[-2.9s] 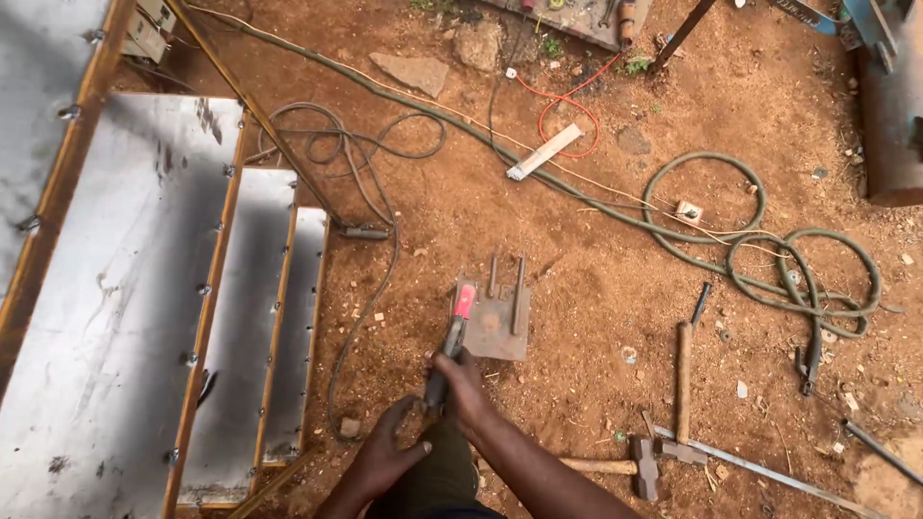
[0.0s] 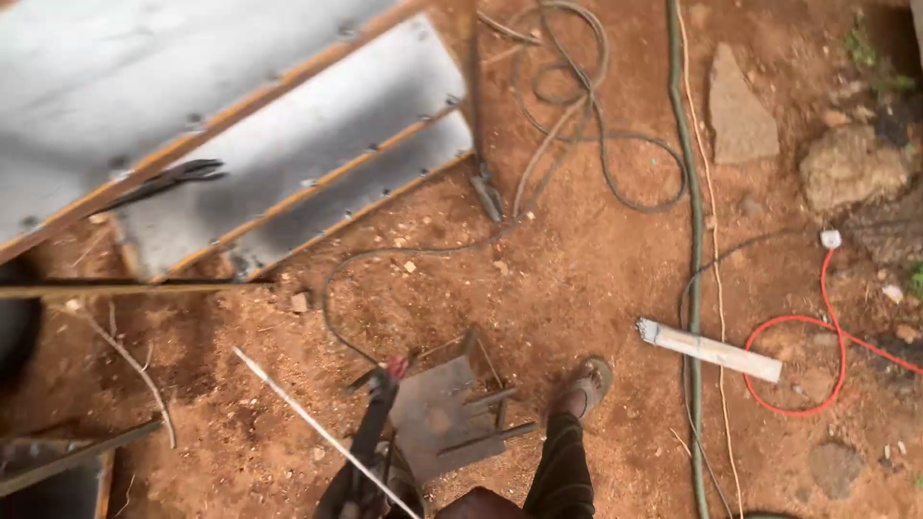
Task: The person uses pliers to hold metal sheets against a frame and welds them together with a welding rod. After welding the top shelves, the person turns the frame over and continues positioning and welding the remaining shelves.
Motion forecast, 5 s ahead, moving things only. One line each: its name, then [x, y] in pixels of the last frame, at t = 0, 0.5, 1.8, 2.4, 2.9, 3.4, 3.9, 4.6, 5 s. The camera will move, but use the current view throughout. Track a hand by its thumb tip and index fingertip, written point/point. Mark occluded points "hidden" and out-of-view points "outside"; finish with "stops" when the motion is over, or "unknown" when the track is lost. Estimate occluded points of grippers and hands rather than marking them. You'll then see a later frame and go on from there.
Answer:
electrode holder with red jaws: [381, 398] [404, 308] [343, 195] [245, 171] [195, 148] [185, 108] [142, 100] [139, 211] [162, 238]
welding rod: [326, 432] [379, 368] [213, 219] [135, 199] [82, 152] [111, 79] [153, 58] [182, 180] [205, 218]
left hand: [355, 475]/[372, 449] [337, 414]/[355, 379] [176, 221]/[177, 216] [109, 203]/[107, 196] [55, 149]/[56, 143] [72, 77]/[63, 72] [144, 48]/[147, 45] [218, 117]/[232, 118] [261, 151]/[276, 144]
right hand: [455, 518]/outside [415, 297]/[393, 324] [354, 217]/[344, 180] [252, 189]/[251, 160] [197, 169]/[208, 137] [161, 119]/[206, 113] [106, 100]/[158, 111] [110, 191]/[137, 222] [142, 213]/[161, 249]

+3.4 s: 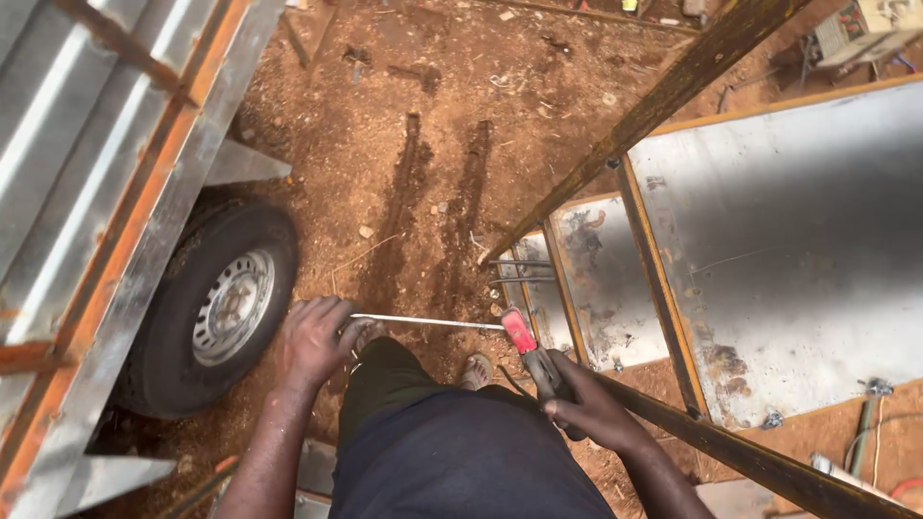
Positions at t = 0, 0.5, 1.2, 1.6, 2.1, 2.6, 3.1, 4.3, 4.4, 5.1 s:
electrode holder with red jaws: [537, 362] [470, 350] [424, 472] [430, 485] [419, 410] [480, 371] [487, 373] [480, 364] [484, 363] [438, 371]
welding rod: [421, 320] [439, 257] [459, 410] [472, 444] [498, 402] [554, 387] [552, 390] [540, 385] [544, 383] [504, 370]
long-handled metal pliers: [529, 271] [529, 271] [529, 271] [529, 271] [543, 298] [524, 309] [524, 306] [527, 306] [530, 306] [523, 287]
left hand: [367, 323]/[352, 315] [399, 227]/[397, 217] [456, 288]/[464, 282] [449, 289]/[455, 272] [525, 292]/[518, 301] [476, 298]/[470, 305] [479, 296]/[475, 298] [490, 293]/[488, 297] [490, 291]/[487, 296] [500, 277]/[491, 282]
right hand: [541, 406]/[542, 352] [442, 372]/[477, 354] [394, 459]/[412, 481] [410, 461]/[420, 494] [406, 375]/[422, 414] [463, 340]/[483, 390] [473, 346]/[490, 389] [460, 346]/[482, 382] [459, 346]/[485, 381] [419, 350]/[439, 392]

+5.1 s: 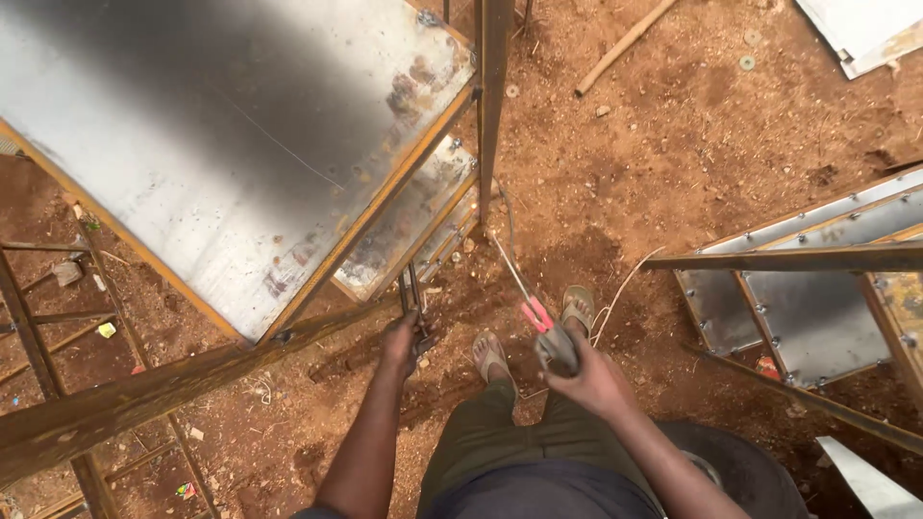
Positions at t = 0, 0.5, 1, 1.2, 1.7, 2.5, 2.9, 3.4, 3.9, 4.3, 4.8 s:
electrode holder with red jaws: [551, 339] [629, 355] [657, 315] [666, 326] [669, 342] [542, 424] [522, 436] [521, 423] [526, 417] [598, 438] [616, 379]
welding rod: [511, 268] [595, 300] [615, 280] [617, 282] [617, 297] [481, 284] [468, 300] [468, 286] [457, 294] [483, 309] [482, 293]
long-handled metal pliers: [411, 293] [425, 439] outside outside [481, 390] [441, 354] [438, 342] [438, 343] [430, 350] [408, 371] [421, 386]
left hand: [412, 312]/[423, 318] [405, 471]/[416, 485] outside [534, 513]/[538, 493] [489, 384]/[492, 361] [480, 365]/[482, 359] [482, 364]/[485, 355] [480, 359]/[487, 352] [477, 362]/[482, 354] [461, 378]/[467, 367] [462, 385]/[465, 379]
right hand: [543, 376]/[570, 323] [613, 394]/[639, 360] [646, 361]/[655, 345] [652, 369]/[663, 344] [660, 388]/[675, 359] [519, 488]/[568, 409] [497, 502]/[548, 428] [503, 487]/[548, 424] [510, 500]/[562, 415] [573, 513]/[614, 420] [613, 462]/[623, 370]

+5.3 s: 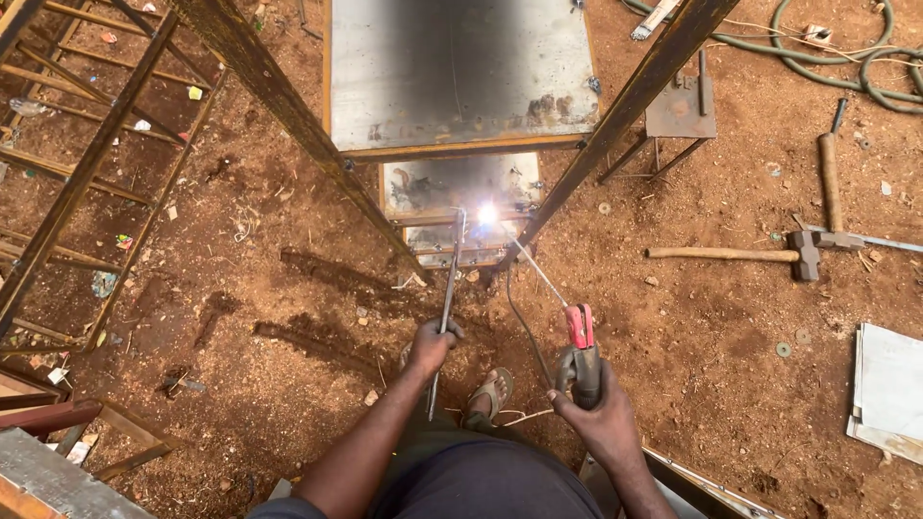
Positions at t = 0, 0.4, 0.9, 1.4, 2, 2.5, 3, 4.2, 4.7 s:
electrode holder with red jaws: [584, 355] [582, 347] [577, 348] [582, 357] [557, 344] [565, 342] [556, 343] [516, 336] [520, 336]
welding rod: [537, 268] [528, 259] [521, 262] [520, 268] [487, 262] [494, 260] [487, 264] [442, 261] [445, 258]
long-handled metal pliers: [448, 300] [448, 301] [447, 301] [438, 305] [425, 313] [426, 311] [423, 315] [411, 326] [408, 319]
left hand: [455, 340]/[460, 336] [457, 342]/[461, 335] [458, 342]/[462, 336] [447, 347]/[454, 339] [433, 352]/[440, 341] [435, 353]/[444, 344] [433, 357]/[440, 348] [428, 360]/[434, 348] [425, 355]/[431, 339]
right hand: [552, 397]/[587, 364] [555, 393]/[593, 352] [554, 395]/[591, 355] [556, 401]/[590, 357] [535, 391]/[563, 350] [541, 391]/[571, 349] [536, 392]/[569, 344] [504, 385]/[529, 337] [506, 386]/[531, 337]

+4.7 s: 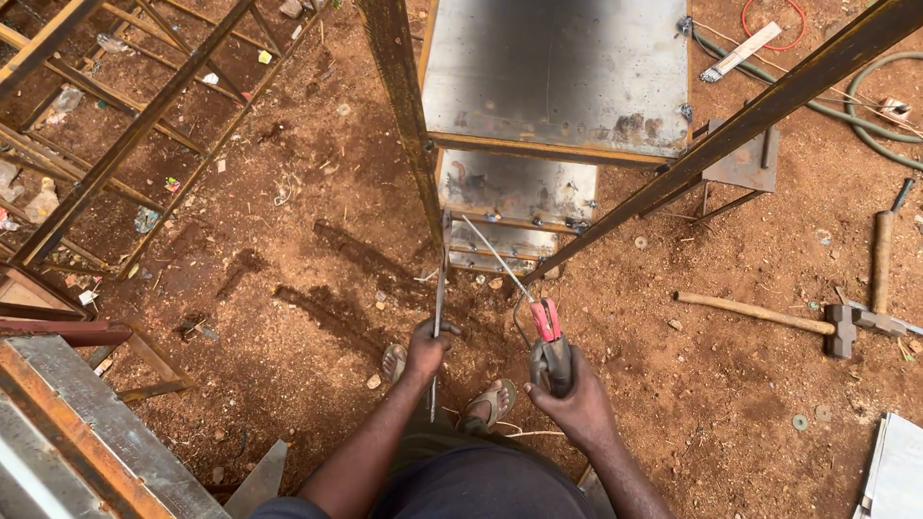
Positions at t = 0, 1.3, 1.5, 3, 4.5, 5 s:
electrode holder with red jaws: [552, 347] [517, 314] [525, 304] [565, 272] [620, 279] [779, 256]
welding rod: [496, 257] [458, 245] [466, 236] [507, 216] [538, 207] [638, 170]
long-handled metal pliers: [438, 308] [431, 314] [437, 305] [481, 297] [478, 291] [505, 307]
left hand: [447, 347]/[456, 334] [441, 340]/[448, 336] [445, 337]/[452, 333] [493, 321]/[501, 315] [495, 325]/[501, 317] [513, 357]/[527, 340]
right hand: [530, 392]/[562, 351] [508, 362]/[534, 326] [516, 353]/[542, 314] [578, 313]/[583, 261] [621, 327]/[634, 274] [766, 317]/[777, 248]

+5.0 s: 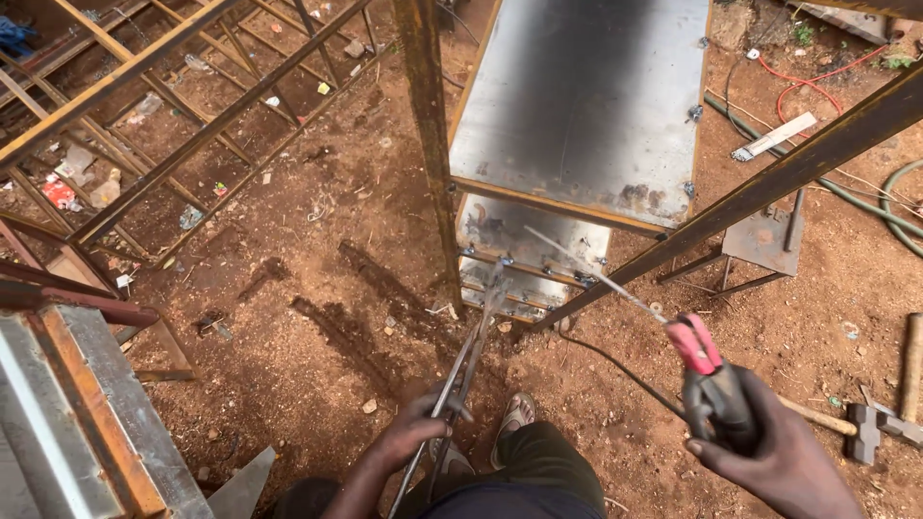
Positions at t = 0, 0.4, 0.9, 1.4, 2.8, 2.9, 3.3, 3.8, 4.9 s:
electrode holder with red jaws: [717, 386] [878, 432] [782, 364] [693, 359] [677, 362] [667, 370] [671, 350] [659, 355] [739, 396]
welding rod: [596, 274] [677, 301] [624, 258] [549, 294] [545, 303] [532, 306] [547, 298] [538, 293] [592, 278]
long-handled metal pliers: [451, 382] [452, 378] [468, 392] [466, 411] [468, 409] [468, 408] [468, 406] [466, 399] [456, 384]
left hand: [447, 433]/[466, 418] [461, 452]/[478, 416] [486, 437]/[494, 409] [488, 429]/[488, 426] [490, 435]/[491, 427] [491, 434]/[492, 427] [491, 432]/[493, 424] [491, 423]/[489, 414] [474, 403]/[474, 395]
right hand: [692, 448]/[720, 376] [799, 468]/[815, 387] [776, 438]/[776, 344] [704, 444]/[695, 309] [697, 452]/[678, 313] [696, 456]/[673, 317] [695, 439]/[672, 302] [688, 436]/[668, 299] [727, 488]/[765, 364]

